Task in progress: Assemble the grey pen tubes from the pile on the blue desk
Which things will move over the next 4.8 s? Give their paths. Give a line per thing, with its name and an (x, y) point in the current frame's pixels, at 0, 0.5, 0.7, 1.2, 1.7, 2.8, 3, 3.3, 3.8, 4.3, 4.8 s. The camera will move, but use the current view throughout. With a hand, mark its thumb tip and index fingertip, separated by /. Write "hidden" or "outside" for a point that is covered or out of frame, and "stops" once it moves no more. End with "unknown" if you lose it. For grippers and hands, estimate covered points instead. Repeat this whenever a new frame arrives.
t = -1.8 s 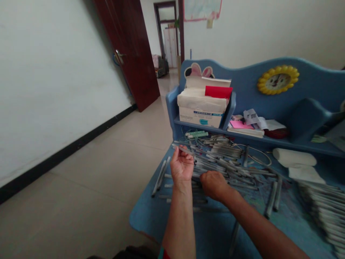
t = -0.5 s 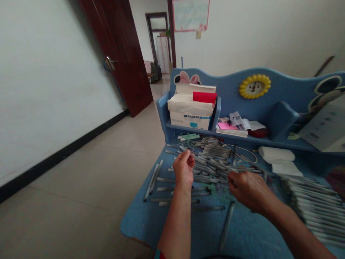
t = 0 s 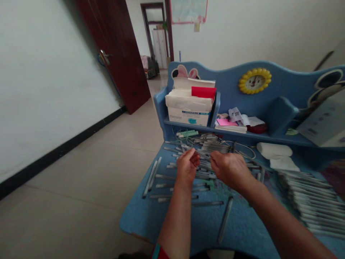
translucent grey pen tube: (196, 151) (172, 145) (171, 146) (170, 147) (171, 146) (214, 159) (218, 160) (220, 162) (219, 161) (223, 163) (220, 161)
small black pen tip: hidden hidden hidden hidden (213, 183) (231, 177) (234, 178) (237, 175) (235, 175) (221, 179) (220, 176)
left hand: (193, 149)/(193, 151) (165, 149)/(166, 149) (163, 149)/(163, 149) (163, 149)/(164, 148) (165, 147)/(165, 148) (207, 153)/(207, 153) (211, 154)/(212, 155) (214, 155)/(213, 155) (213, 155)/(213, 156) (219, 157)/(218, 158) (213, 155)/(216, 157)
right hand: (214, 160)/(215, 161) (209, 180)/(207, 174) (206, 184)/(206, 179) (205, 184)/(205, 178) (215, 183)/(214, 187) (232, 180)/(234, 178) (235, 180)/(237, 178) (238, 179)/(238, 177) (235, 177)/(237, 175) (222, 181)/(223, 181) (221, 183)/(217, 180)

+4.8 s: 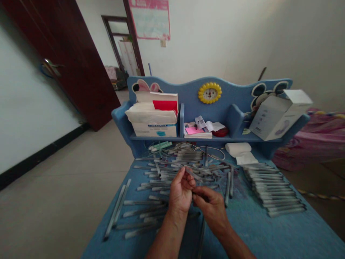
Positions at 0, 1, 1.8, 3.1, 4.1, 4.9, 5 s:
translucent grey pen tube: (191, 173) (195, 176) (195, 177) (194, 178) (196, 178) (197, 182) (197, 181)
small black pen tip: (192, 191) (205, 187) (206, 189) (206, 191) (208, 193) stops
left hand: (185, 168)/(187, 170) (189, 169)/(188, 170) (190, 170)/(188, 172) (192, 171)/(190, 176) (196, 174)/(193, 176) (196, 178)/(194, 179) (197, 178)/(195, 179)
right hand: (194, 197)/(190, 195) (206, 192)/(207, 193) (209, 193)/(207, 197) (209, 197)/(206, 198) (210, 198)/(211, 193) stops

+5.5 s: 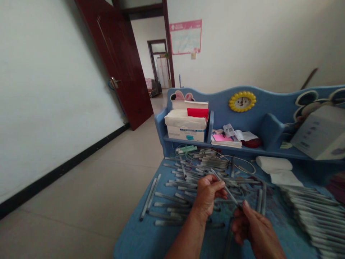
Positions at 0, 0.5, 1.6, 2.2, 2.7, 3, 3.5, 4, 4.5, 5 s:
translucent grey pen tube: (225, 188) (225, 187) (227, 187) (233, 191) (236, 190) (235, 189) (234, 189) (236, 191) (243, 194) (245, 199)
small black pen tip: (240, 206) (239, 203) (243, 200) (252, 200) (255, 198) (255, 198) (255, 196) (256, 198) hidden hidden
left hand: (225, 183)/(222, 184) (224, 181)/(221, 183) (226, 181)/(222, 181) (231, 186)/(226, 187) (234, 187)/(230, 190) (235, 190)/(231, 188) (234, 191)/(231, 187) (236, 192)/(233, 190) (242, 197)/(241, 197) (244, 203)/(242, 209)
right hand: (242, 205)/(234, 216) (238, 207)/(238, 206) (245, 201)/(242, 203) (253, 197)/(252, 210) (255, 193)/(256, 207) (255, 192)/(255, 208) (259, 194)/(255, 200) (258, 195)/(258, 206) (263, 192)/(266, 207) (260, 189)/(266, 204)

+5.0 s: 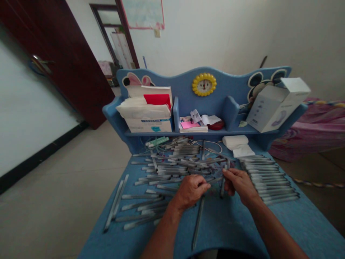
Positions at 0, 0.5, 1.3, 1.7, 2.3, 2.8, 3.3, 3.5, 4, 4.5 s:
translucent grey pen tube: (210, 182) (211, 180) (208, 179) (213, 178) (223, 198) (225, 198) (223, 197) (223, 196) (224, 192) (213, 195)
small translucent pen end cap: hidden hidden hidden hidden hidden hidden hidden hidden (212, 159) (204, 178)
left hand: (209, 186)/(208, 191) (209, 185)/(207, 189) (211, 184)/(207, 189) (200, 171)/(200, 177) (184, 170)/(186, 171) (163, 177)/(163, 172) (193, 170)/(195, 170) (211, 157)/(213, 158) (215, 154)/(213, 155) (203, 173)/(200, 169)
right hand: (222, 169)/(227, 181) (221, 168)/(226, 180) (220, 182)/(214, 179) (226, 184)/(223, 183) (229, 211)/(226, 206) (230, 213)/(228, 207) (230, 212)/(226, 206) (230, 210)/(225, 206) (232, 207)/(226, 203) (221, 214)/(216, 211)

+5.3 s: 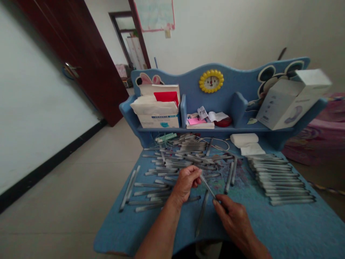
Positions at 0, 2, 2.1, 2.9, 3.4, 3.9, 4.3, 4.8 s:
translucent grey pen tube: (209, 189) (265, 159) (262, 158) hidden hidden hidden hidden hidden
loose pile of grey pen tubes: (190, 163) (190, 163) (190, 163) (190, 163) (188, 161) (185, 165) stops
left hand: (202, 171)/(201, 176) (185, 164)/(185, 164) (183, 164)/(183, 163) (173, 161)/(172, 161) (171, 161)/(170, 161) (171, 162)/(171, 162) (171, 162)/(171, 162) (167, 163)/(166, 161)
right hand: (216, 202)/(213, 201) (276, 162)/(272, 160) (272, 163)/(268, 160) (208, 174)/(205, 177) (189, 158)/(188, 154) (191, 168)/(189, 162) (192, 171)/(190, 166) (193, 168)/(191, 165)

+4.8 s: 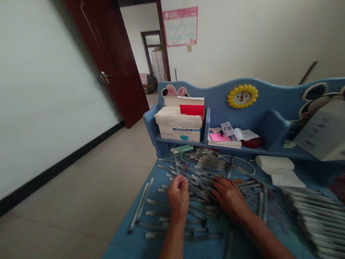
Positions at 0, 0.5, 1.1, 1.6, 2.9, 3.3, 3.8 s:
grey pen with dark tip: (230, 243) (230, 243) (230, 243) (230, 243) (230, 243) (230, 243) (213, 239)
loose pile of grey pen tubes: (204, 186) (203, 190) (206, 204) stops
left hand: (186, 180)/(184, 176) (162, 180)/(159, 177) (194, 187)/(195, 183) (147, 186)/(148, 182) (153, 236)/(161, 229) (153, 231)/(156, 234) (163, 219)/(164, 218)
right hand: (215, 190)/(212, 186) (224, 191)/(222, 185) (249, 249)/(242, 237) outside outside outside outside

